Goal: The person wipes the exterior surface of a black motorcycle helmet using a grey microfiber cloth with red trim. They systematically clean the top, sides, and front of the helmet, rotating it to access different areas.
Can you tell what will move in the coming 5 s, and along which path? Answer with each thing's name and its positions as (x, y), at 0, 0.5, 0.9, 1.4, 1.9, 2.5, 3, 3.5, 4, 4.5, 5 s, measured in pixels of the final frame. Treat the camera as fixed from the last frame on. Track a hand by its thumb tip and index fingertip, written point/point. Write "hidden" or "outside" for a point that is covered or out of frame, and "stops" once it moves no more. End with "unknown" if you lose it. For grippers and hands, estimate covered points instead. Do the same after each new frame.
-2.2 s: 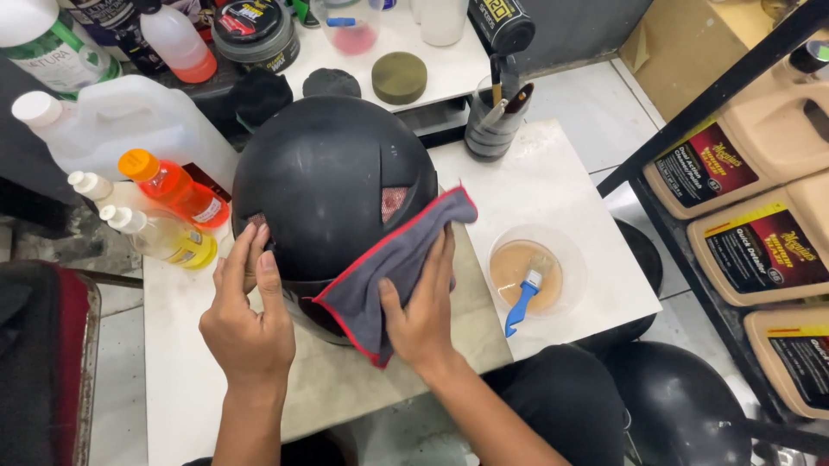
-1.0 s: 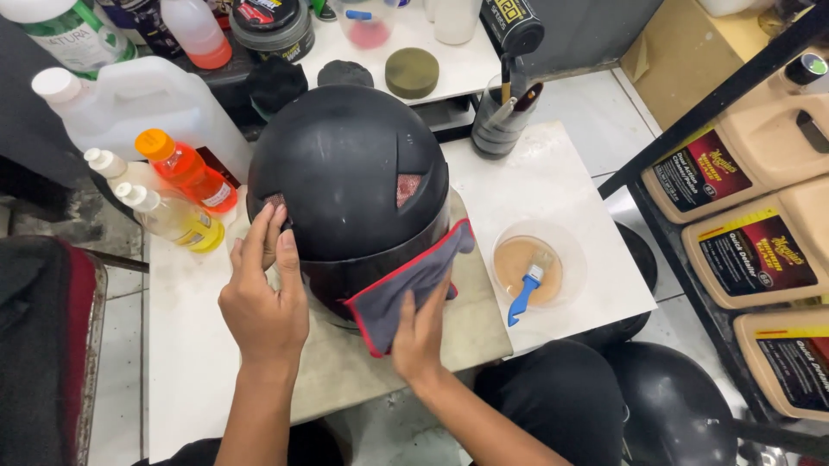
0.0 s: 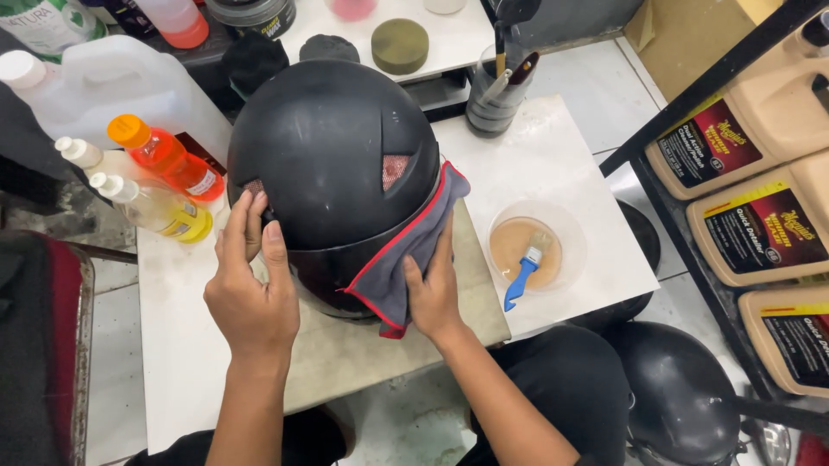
grey microfiber cloth with red trim: (408, 252) (394, 273) (380, 289) (388, 264) (386, 267) (385, 256) (372, 262) (375, 237) (378, 195) (347, 180) (312, 201)
left hand: (270, 226)/(249, 192) (271, 229)/(249, 194) (276, 231)/(244, 194) (278, 233)/(245, 194) (276, 234)/(244, 195) (278, 233)/(246, 195) (271, 232)/(244, 195) (267, 229)/(243, 193) (251, 221)/(243, 190) (236, 221)/(238, 194) (232, 226)/(240, 199)
right hand: (403, 253)/(449, 206) (379, 290)/(443, 239) (355, 317)/(429, 270) (374, 279)/(444, 235) (364, 289)/(443, 232) (366, 270)/(441, 214) (339, 297)/(404, 233) (341, 274)/(396, 204) (373, 188)/(411, 124) (313, 200)/(322, 122) (292, 242)/(282, 170)

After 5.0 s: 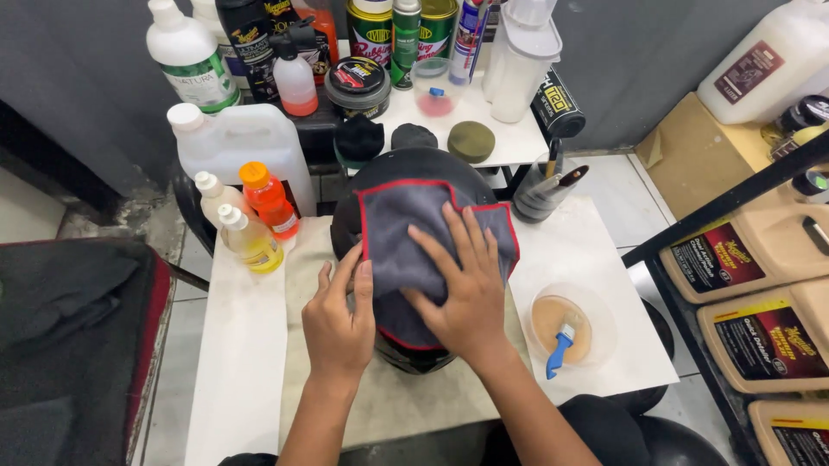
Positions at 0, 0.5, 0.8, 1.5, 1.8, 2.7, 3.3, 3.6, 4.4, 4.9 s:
grey microfiber cloth with red trim: (425, 256) (424, 261) (428, 225) (418, 232) (423, 246) (409, 241) (398, 256) (416, 232) (405, 232) (409, 233)
left hand: (366, 267)/(365, 246) (357, 267)/(355, 249) (359, 267)/(357, 249) (359, 266)/(356, 250) (358, 267)/(362, 251) (447, 261)/(440, 219) (451, 285)/(421, 233) (433, 228)/(407, 180) (396, 211)/(369, 179) (426, 237)/(395, 192)
right hand: (399, 287)/(411, 230) (375, 296)/(378, 255) (374, 235)/(390, 185) (367, 243)/(368, 201) (372, 273)/(360, 241) (454, 275)/(443, 213) (464, 275)/(462, 240) (483, 286)/(509, 241) (479, 277)/(500, 236) (478, 275)/(497, 236)

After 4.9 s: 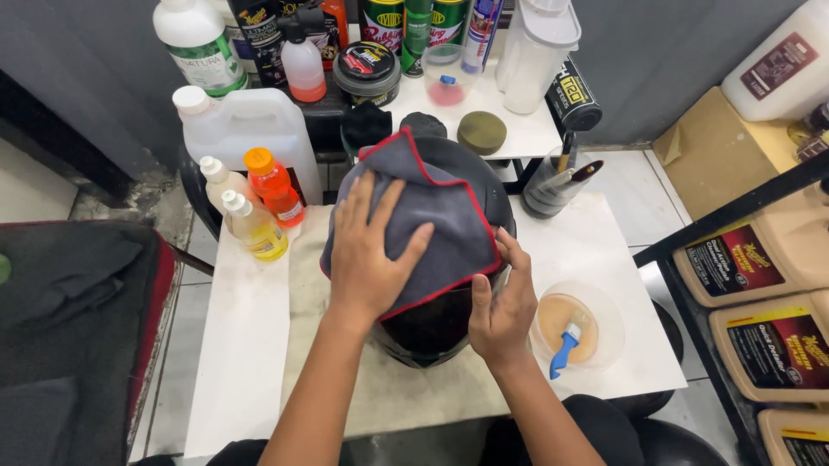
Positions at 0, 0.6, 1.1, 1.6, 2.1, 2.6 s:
grey microfiber cloth with red trim: (412, 227) (402, 236) (380, 243) (400, 210) (421, 214) (413, 216)
left hand: (429, 232)/(399, 184) (435, 259)/(411, 202) (388, 236)/(341, 210) (442, 226)/(402, 173) (464, 255)/(450, 188) (448, 241)/(438, 186)

